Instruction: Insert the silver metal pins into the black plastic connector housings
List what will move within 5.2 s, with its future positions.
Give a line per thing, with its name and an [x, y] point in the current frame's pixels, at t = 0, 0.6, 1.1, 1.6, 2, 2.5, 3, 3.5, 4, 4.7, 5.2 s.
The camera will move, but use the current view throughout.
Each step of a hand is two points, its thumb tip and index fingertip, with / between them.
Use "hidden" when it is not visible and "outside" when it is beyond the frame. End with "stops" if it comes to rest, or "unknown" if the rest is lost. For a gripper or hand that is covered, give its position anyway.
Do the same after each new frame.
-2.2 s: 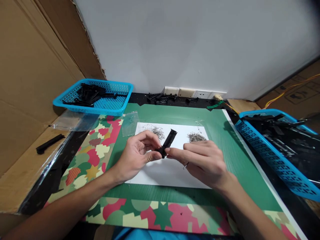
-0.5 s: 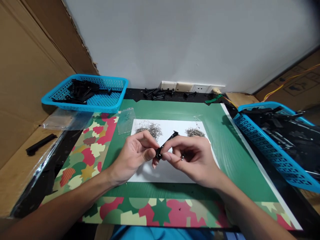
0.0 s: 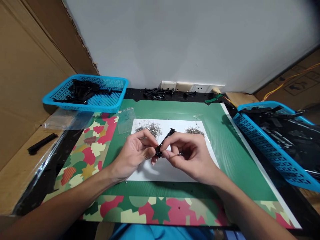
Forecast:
black plastic connector housing: [165, 142] [164, 143] [165, 141] [170, 134] [167, 139] [166, 139] [163, 138] [169, 146] [167, 145] [164, 149] [163, 149]
left hand: [156, 150]/[154, 146] [158, 153]/[154, 148] [158, 151]/[154, 146] [158, 145]/[159, 135] [161, 149]/[161, 145] [160, 149]/[162, 146] [159, 149]/[161, 144] [156, 145]/[161, 139] [161, 151]/[166, 144] [161, 153]/[166, 147] [159, 153]/[163, 147]
right hand: [163, 153]/[162, 152] [161, 157]/[161, 154] [163, 156]/[162, 151] [171, 141]/[168, 142] [173, 130]/[170, 135] [174, 146]/[173, 145] [165, 149]/[164, 148] [186, 130]/[175, 126] [172, 132]/[176, 137] [164, 138]/[167, 144] [165, 141]/[166, 150]

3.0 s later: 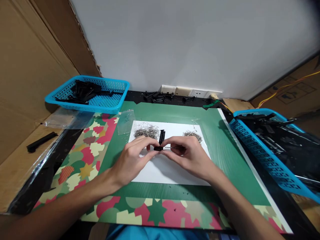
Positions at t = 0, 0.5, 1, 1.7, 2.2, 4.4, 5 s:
black plastic connector housing: [161, 140] [167, 148] [165, 147] [162, 150] [162, 151] [309, 210] outside
left hand: [157, 151]/[159, 146] [154, 146]/[160, 141] [159, 153]/[164, 146] [159, 155]/[164, 149] [157, 154]/[161, 149] [159, 160]/[161, 154] [159, 164]/[161, 158]
right hand: [163, 150]/[162, 150] [183, 132]/[174, 129] [170, 134]/[173, 139] [163, 140]/[165, 146] [164, 143]/[164, 152] outside unknown

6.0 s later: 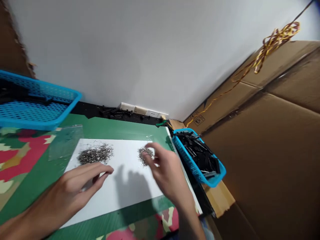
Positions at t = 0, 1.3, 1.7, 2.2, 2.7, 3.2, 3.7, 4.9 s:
black plastic connector housing: hidden [119, 116] [118, 119] [108, 151] [104, 145] [104, 144] stops
right hand: [150, 152]/[148, 147] [121, 119]/[121, 114] [121, 122]/[121, 121] [119, 152]/[118, 146] [118, 156]/[113, 156] [118, 155]/[114, 154] [118, 157]/[114, 157] [110, 152]/[110, 155]

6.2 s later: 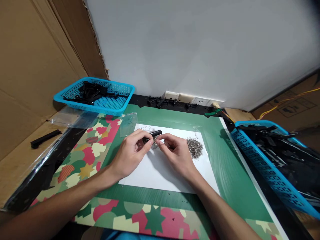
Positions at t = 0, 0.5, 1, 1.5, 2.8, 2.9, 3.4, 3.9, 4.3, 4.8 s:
black plastic connector housing: [154, 135] [153, 135] [154, 136] [154, 137] [158, 137] [158, 137] [158, 136] [150, 141] [146, 152] [149, 163]
left hand: [153, 141]/[153, 144] [153, 141]/[153, 145] [152, 144]/[155, 145] [151, 147]/[156, 145] [157, 142]/[156, 148] [157, 142]/[156, 147] [155, 139]/[154, 145] [152, 135]/[153, 141] [148, 132]/[151, 143] [155, 139]/[155, 147]

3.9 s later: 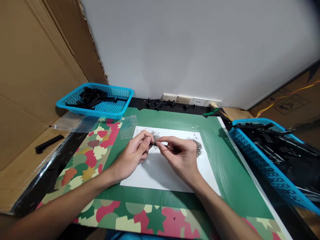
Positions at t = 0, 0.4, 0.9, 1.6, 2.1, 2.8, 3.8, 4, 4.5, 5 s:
black plastic connector housing: [150, 142] [146, 153] [149, 163] [155, 142] [159, 136] [157, 149] [158, 156] [159, 156] [155, 145] [160, 134]
small silver metal pin: [154, 142] [152, 146] [157, 141] [163, 136] [160, 137] [156, 143] hidden hidden hidden hidden
left hand: [151, 137]/[152, 142] [147, 134]/[151, 144] [154, 140]/[154, 148] [154, 139]/[155, 139] [155, 142]/[153, 140] [151, 137]/[152, 138] stops
right hand: [159, 144]/[157, 143] [154, 147]/[152, 147] [159, 143]/[158, 145] [163, 137]/[164, 139] [162, 138]/[161, 138] [160, 146]/[158, 146] [161, 148]/[156, 146] [162, 149]/[157, 147] [161, 149]/[152, 143] [166, 147]/[152, 145]

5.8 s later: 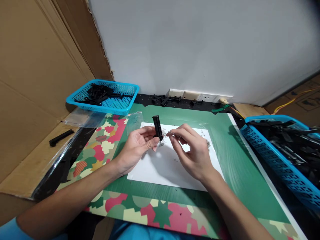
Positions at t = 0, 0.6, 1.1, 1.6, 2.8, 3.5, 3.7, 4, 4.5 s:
black plastic connector housing: [158, 128] [159, 130] [159, 131] [161, 130] [162, 133] stops
small silver metal pin: [166, 135] [164, 139] [163, 140] [164, 140] hidden [165, 144] stops
left hand: [160, 140]/[158, 131] [162, 144]/[159, 134] [162, 143]/[160, 134] [162, 142]/[163, 134] [163, 146]/[162, 138] stops
right hand: [173, 138]/[168, 138] [171, 140]/[164, 139] [172, 141]/[164, 141] [173, 141]/[166, 140] [175, 141]/[166, 144] stops

